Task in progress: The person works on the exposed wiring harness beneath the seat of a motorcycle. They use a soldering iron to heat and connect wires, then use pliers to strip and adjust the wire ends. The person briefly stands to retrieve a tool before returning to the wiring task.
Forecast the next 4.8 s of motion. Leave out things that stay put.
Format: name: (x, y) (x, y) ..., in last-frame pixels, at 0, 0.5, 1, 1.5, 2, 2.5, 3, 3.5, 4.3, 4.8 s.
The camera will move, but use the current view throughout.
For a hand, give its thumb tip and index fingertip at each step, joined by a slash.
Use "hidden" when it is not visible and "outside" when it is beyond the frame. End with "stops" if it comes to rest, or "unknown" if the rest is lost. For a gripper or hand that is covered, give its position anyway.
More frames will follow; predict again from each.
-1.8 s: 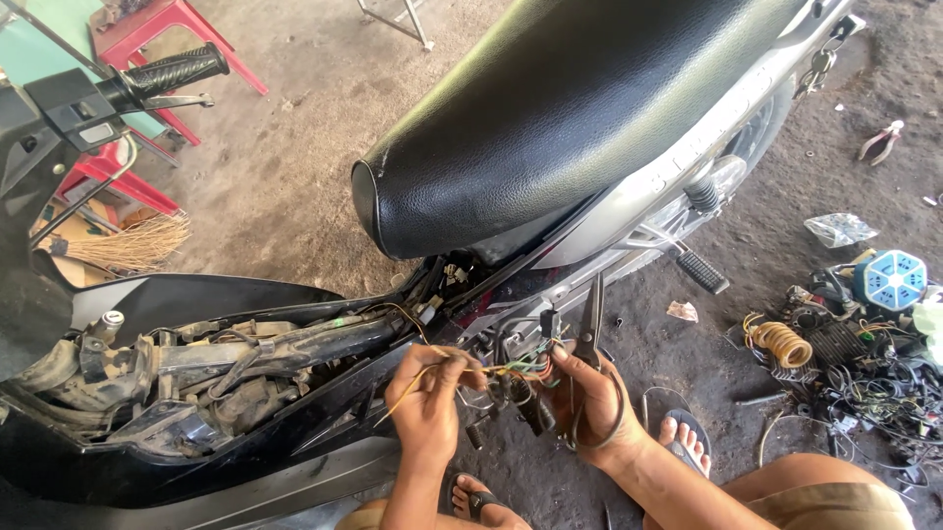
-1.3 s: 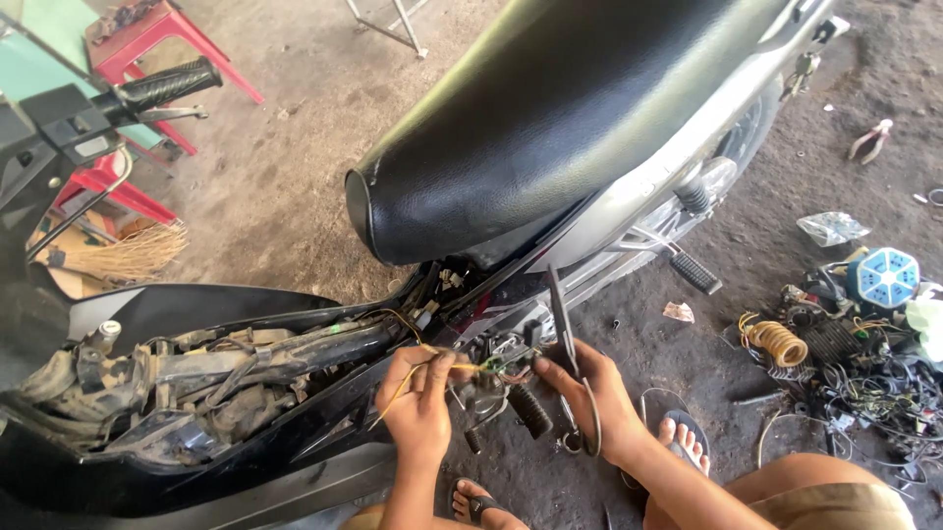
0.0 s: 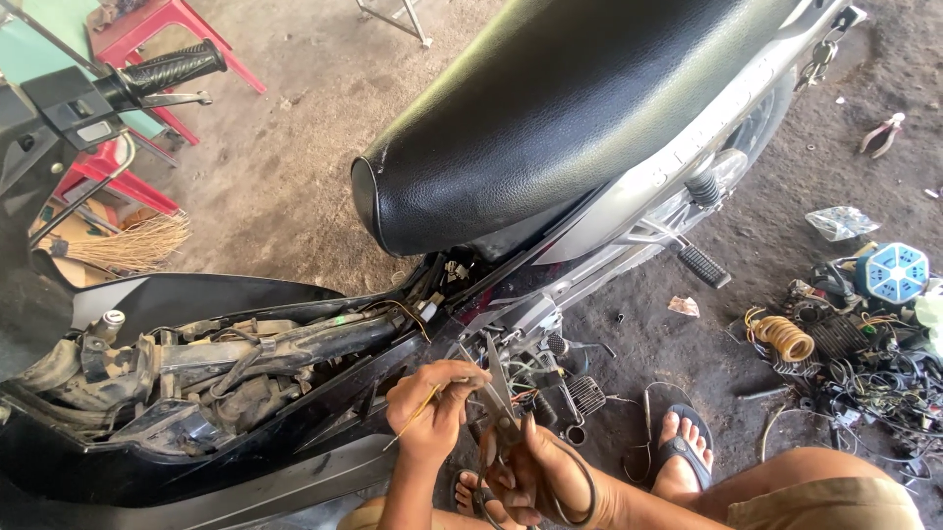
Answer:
large metal scissors: (510, 420) (509, 410) (525, 406) (534, 407) (568, 365) (546, 377) (541, 391) (557, 365) (552, 374) (583, 338)
yellow wire: (439, 389) (437, 397) (447, 393) (455, 375) (477, 377) (469, 379) (490, 389) (520, 424) (528, 430) (528, 411)
multicolored wire bundle with connectors: (523, 361) (519, 353) (527, 352) (545, 360) (538, 393) (521, 394) (532, 398) (538, 382) (538, 388) (555, 353)
left hand: (472, 375)/(469, 369) (469, 392)/(468, 389) (482, 391)/(480, 389) (489, 375)/(488, 374) (508, 378)/(507, 371) (511, 375)/(504, 369) (530, 402)/(528, 400) (537, 432)/(531, 428) (543, 448)/(530, 442) (545, 399)/(536, 388)
right hand: (536, 411)/(491, 460) (521, 408)/(492, 435) (514, 414)/(502, 424) (533, 414)/(522, 437) (540, 369)/(531, 377) (526, 392)/(524, 393) (524, 399)/(528, 370) (525, 392)/(530, 375) (516, 401)/(525, 380) (538, 361)/(554, 330)

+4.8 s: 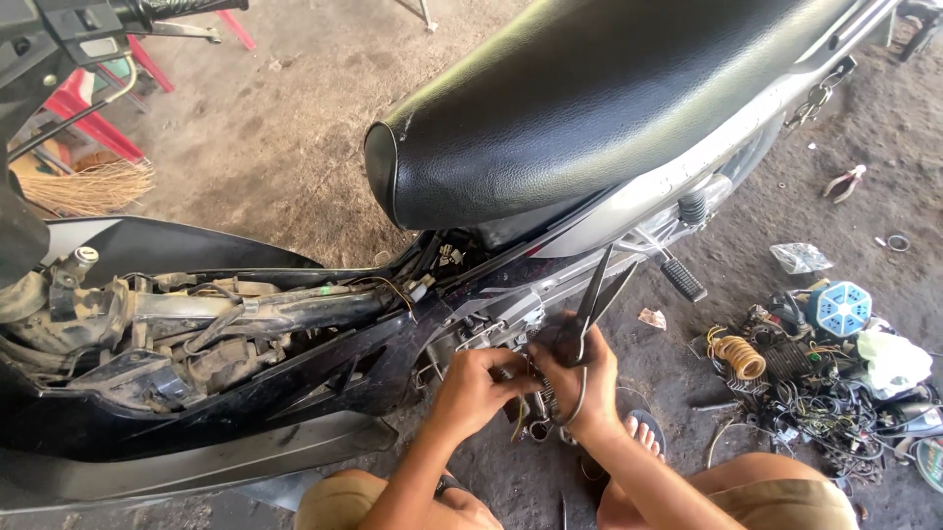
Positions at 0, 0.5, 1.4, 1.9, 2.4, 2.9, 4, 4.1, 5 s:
large metal scissors: (582, 330) (580, 331) (564, 374) (504, 399) (520, 384) (518, 377) (572, 329) (559, 325) (560, 333)
yellow wire: (520, 395) (522, 401) (479, 311) (466, 329) (484, 343) (479, 343) (486, 325) (503, 319) (511, 339)
multicolored wire bundle with connectors: (553, 342) (558, 339) (537, 405) (609, 461) stops
left hand: (539, 385)/(529, 373) (533, 390)/(528, 382) (479, 317)/(475, 310) (480, 330)/(470, 323) (505, 339)/(496, 332) (496, 336)/(490, 328) (499, 327)/(494, 306) (497, 327)/(490, 301) (518, 349)/(519, 343)
right hand: (535, 347)/(555, 318) (535, 344)/(553, 316) (536, 373)/(535, 364) (483, 407)/(482, 404) (505, 380)/(498, 392) (504, 377)/(505, 390) (552, 329)/(557, 329) (552, 332)/(558, 327) (534, 343)/(544, 338)

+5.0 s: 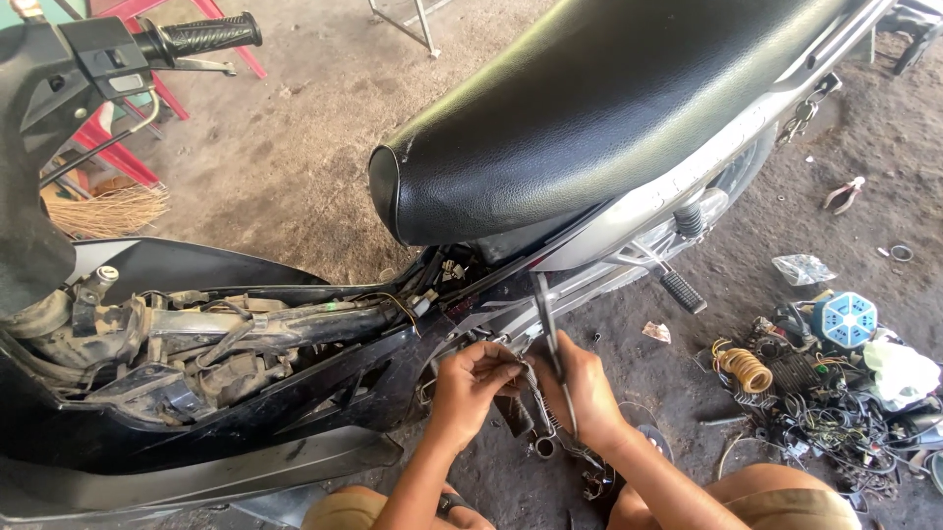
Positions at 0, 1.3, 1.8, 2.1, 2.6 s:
large metal scissors: (556, 350) (523, 359) stops
yellow wire: (508, 358) (479, 363) stops
left hand: (516, 368)/(517, 361) (484, 349)/(492, 345) (476, 349)/(484, 344) stops
right hand: (531, 361)/(541, 355) (518, 378)/(534, 345) (521, 374)/(528, 337) (510, 376)/(528, 338) (518, 375)/(527, 339)

